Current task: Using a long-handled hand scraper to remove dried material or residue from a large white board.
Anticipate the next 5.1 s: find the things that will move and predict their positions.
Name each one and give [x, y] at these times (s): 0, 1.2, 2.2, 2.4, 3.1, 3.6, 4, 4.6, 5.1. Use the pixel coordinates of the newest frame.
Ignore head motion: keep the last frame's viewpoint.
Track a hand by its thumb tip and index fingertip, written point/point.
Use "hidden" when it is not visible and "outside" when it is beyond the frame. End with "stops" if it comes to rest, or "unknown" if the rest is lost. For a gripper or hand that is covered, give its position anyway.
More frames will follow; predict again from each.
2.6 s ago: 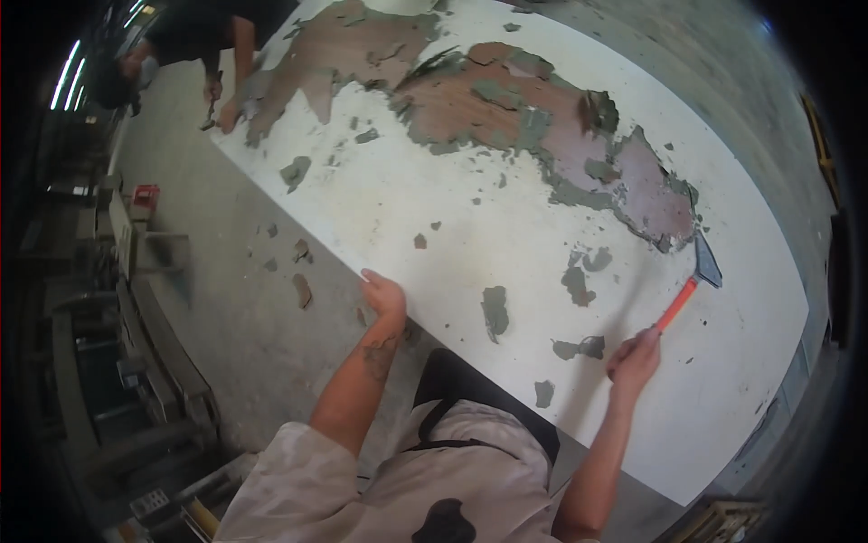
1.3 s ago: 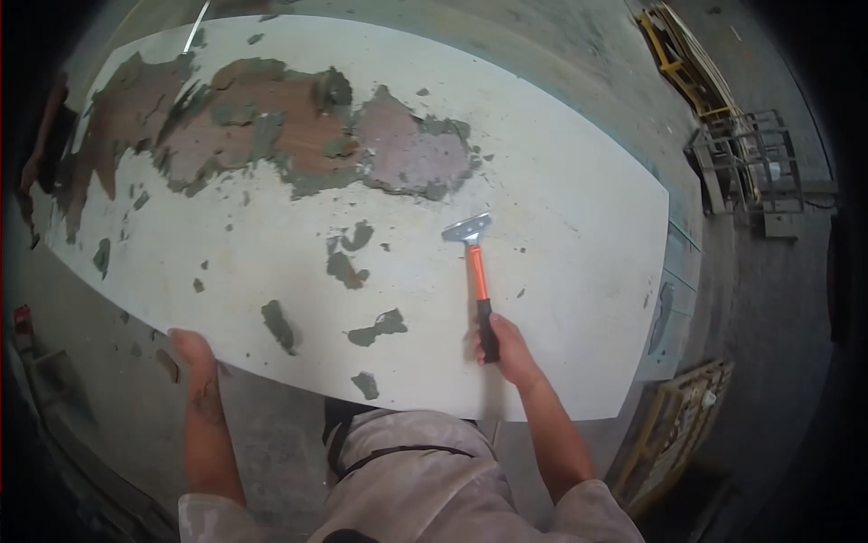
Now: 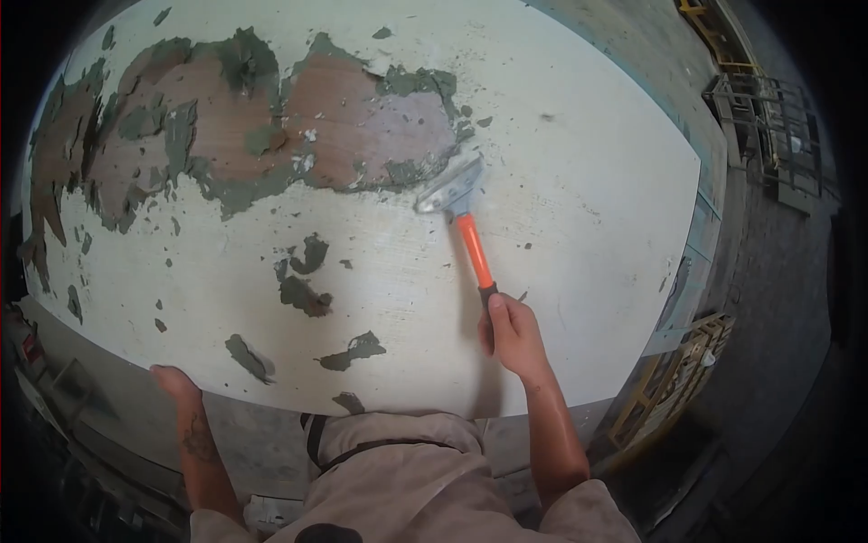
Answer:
orange-handled hand scraper: [473, 248] [481, 248] [485, 219] [478, 264] [407, 276] [311, 268] [303, 275] [286, 275] [286, 278]
left hand: [153, 363]/[165, 348] [154, 366]/[166, 353] [154, 368]/[166, 355] [155, 368]/[166, 361] [155, 354]/[171, 351] [160, 353]/[174, 347] [165, 364]/[180, 357] stops
right hand: [497, 293]/[487, 324] [503, 283]/[495, 317] [515, 261]/[504, 296] [505, 305]/[487, 337] [429, 314]/[419, 340] [321, 318]/[317, 339] [307, 314]/[302, 341] [286, 316]/[276, 345] [280, 316]/[270, 342]

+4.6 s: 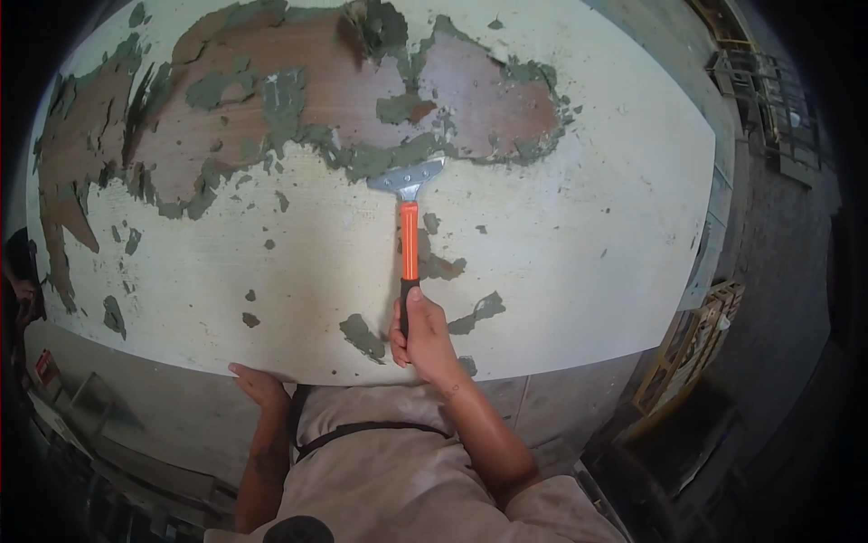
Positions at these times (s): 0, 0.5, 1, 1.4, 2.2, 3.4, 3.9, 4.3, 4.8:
orange-handled hand scraper: [410, 246] [402, 250] [421, 245] [422, 242] [410, 234] [431, 232] [450, 279] [462, 242] [459, 245]
left hand: [230, 362]/[245, 349] [229, 372]/[243, 347] [223, 370]/[241, 347] [225, 361]/[242, 337] [215, 369]/[235, 342] [223, 361]/[236, 338] [225, 361]/[239, 338] [224, 365]/[245, 343] [218, 376]/[236, 351]
right hand: [416, 287]/[398, 319] [404, 288]/[386, 318] [438, 289]/[436, 316] [440, 283]/[435, 321] [426, 272]/[420, 315] [442, 271]/[436, 305] [455, 316]/[438, 340] [463, 275]/[439, 305] [461, 279]/[439, 308]

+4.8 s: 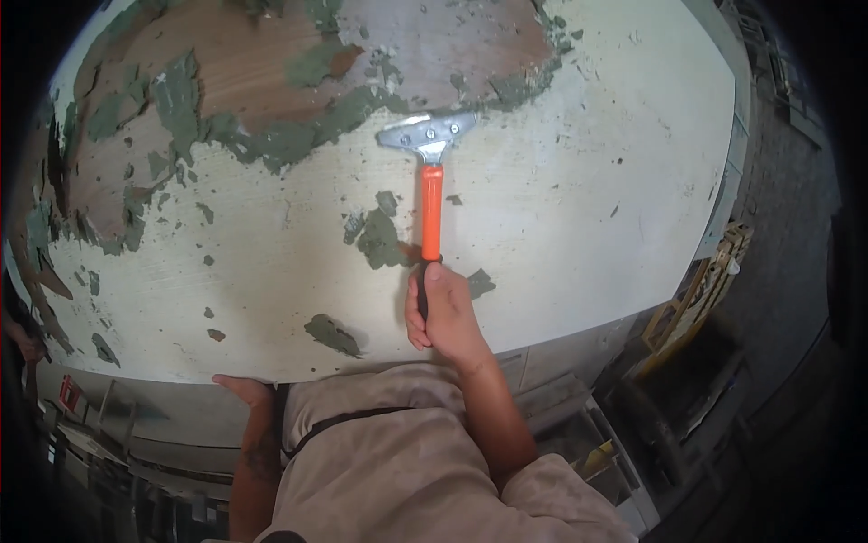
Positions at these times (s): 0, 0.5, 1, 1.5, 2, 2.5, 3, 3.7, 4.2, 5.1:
orange-handled hand scraper: [431, 217] [432, 210] [431, 217] [432, 212] [454, 215] [464, 203] [526, 137] [580, 213] [593, 201] [587, 201]
left hand: [212, 374]/[225, 343] [213, 371]/[228, 342] [216, 380]/[241, 360] [428, 278]/[430, 260] [455, 269]/[459, 281] [474, 245]/[470, 263] [533, 208]/[530, 215] [414, 116]/[401, 101] [466, 37]/[451, 21] outside
right hand: [436, 262]/[414, 295] [436, 252]/[409, 285] [456, 272]/[405, 267] [458, 275]/[415, 283] [466, 284]/[431, 282] [480, 263]/[440, 272] [553, 224]/[515, 266] [572, 259]/[546, 270] [570, 245]/[551, 262] [570, 247]/[549, 262]

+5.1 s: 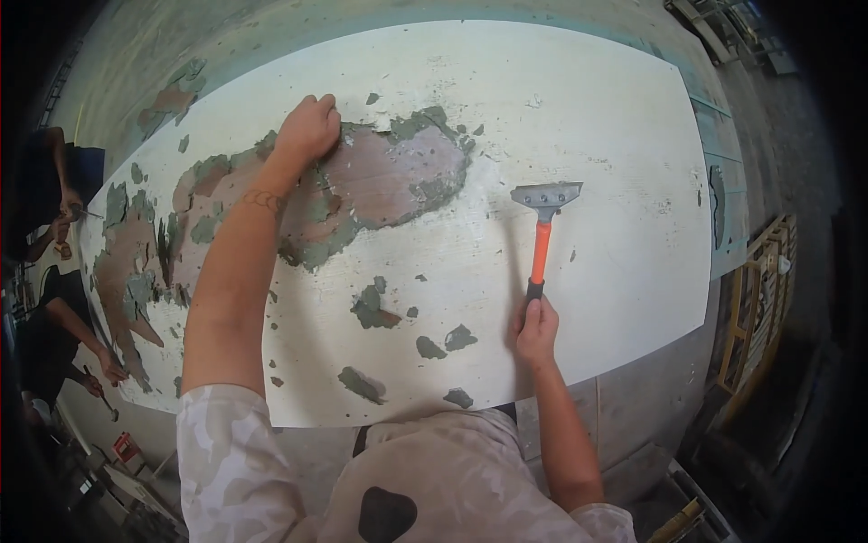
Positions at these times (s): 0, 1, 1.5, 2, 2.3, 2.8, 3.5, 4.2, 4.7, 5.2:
orange-handled hand scraper: [540, 255] [536, 258] [518, 263] [524, 263] [524, 263] [519, 270] [542, 268] [543, 260] [523, 249] [582, 220]
left hand: [335, 111]/[331, 110] [320, 123]/[322, 117] [311, 191]/[314, 184] [318, 127]/[321, 114] [316, 126]/[321, 118] [316, 131]/[320, 124] [331, 132]/[330, 128] [360, 212]/[361, 202] [371, 305]/[353, 281] [308, 272]/[273, 264]
right hand: [533, 297]/[523, 315] [525, 301]/[520, 317] [517, 306]/[515, 314] [516, 305]/[516, 313] [517, 306]/[518, 312] [513, 308]/[515, 314] [526, 307]/[520, 312] [531, 300]/[525, 306] [547, 283]/[533, 299] [608, 228]/[624, 262]

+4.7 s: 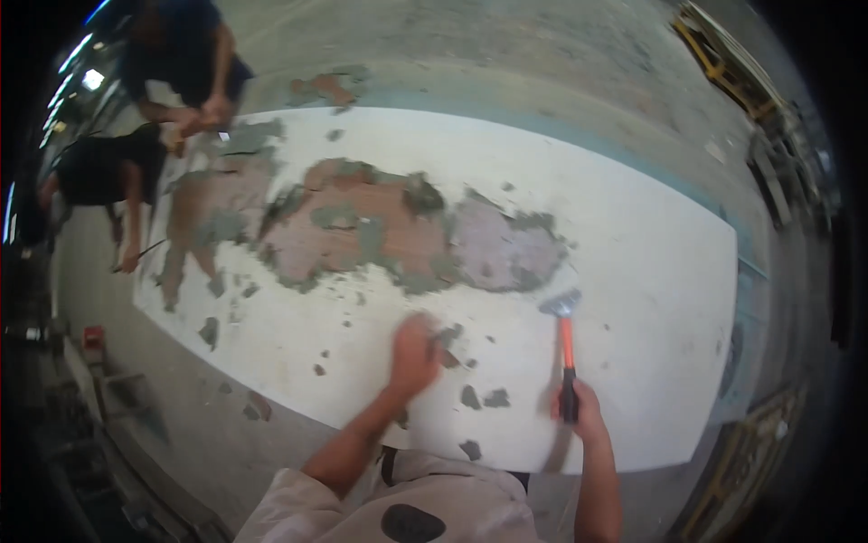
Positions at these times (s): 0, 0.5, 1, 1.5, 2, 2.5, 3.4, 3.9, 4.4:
orange-handled hand scraper: [567, 346] [618, 338] [595, 294] [607, 289] [586, 285] [589, 289] [611, 244] [586, 247] [494, 329]
left hand: [434, 345]/[431, 319] [395, 296]/[370, 274] [393, 297]/[374, 276] [403, 288]/[381, 267] [385, 292]/[367, 272] [388, 289]/[369, 271] [391, 289]/[373, 269] [398, 295]/[387, 273] [405, 294]/[390, 270]
right hand: [576, 378]/[560, 389] [635, 350]/[639, 380] [613, 300]/[629, 329] [613, 292]/[632, 323] [600, 288]/[621, 317] [602, 284]/[628, 312] [614, 246]/[629, 258] [593, 249]/[608, 260] [507, 339]/[508, 355]

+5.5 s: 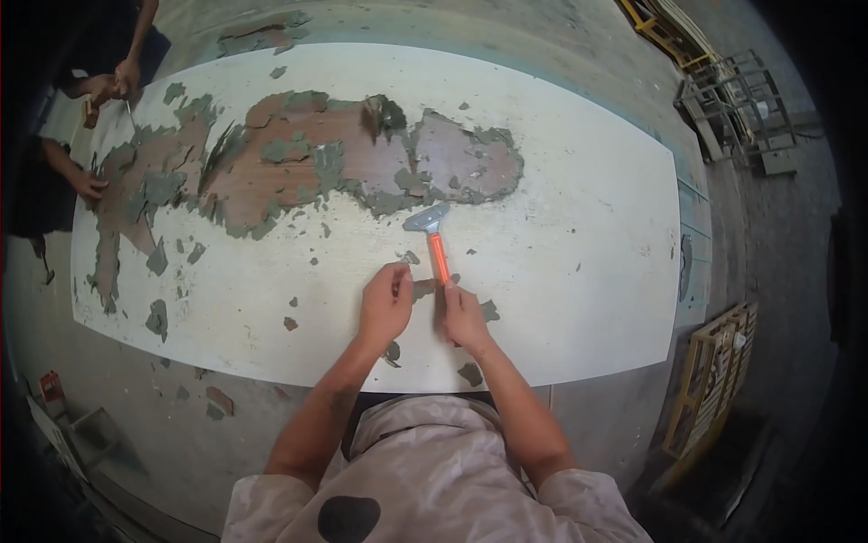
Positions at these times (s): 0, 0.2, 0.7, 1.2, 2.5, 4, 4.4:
orange-handled hand scraper: [438, 261] [445, 261] [436, 265] [432, 262] [448, 264] [510, 269] [498, 273]
left hand: [411, 277]/[408, 269] [435, 274]/[437, 283] [443, 267]/[443, 277] [432, 258]/[437, 268] [446, 253]/[454, 271] [390, 306]/[390, 290] [386, 305]/[363, 286]
right hand: [451, 281]/[445, 308] [461, 281]/[454, 307] [447, 296]/[438, 300] [440, 288]/[433, 292] [450, 298]/[440, 295] [526, 317]/[533, 293] [521, 313]/[518, 316]

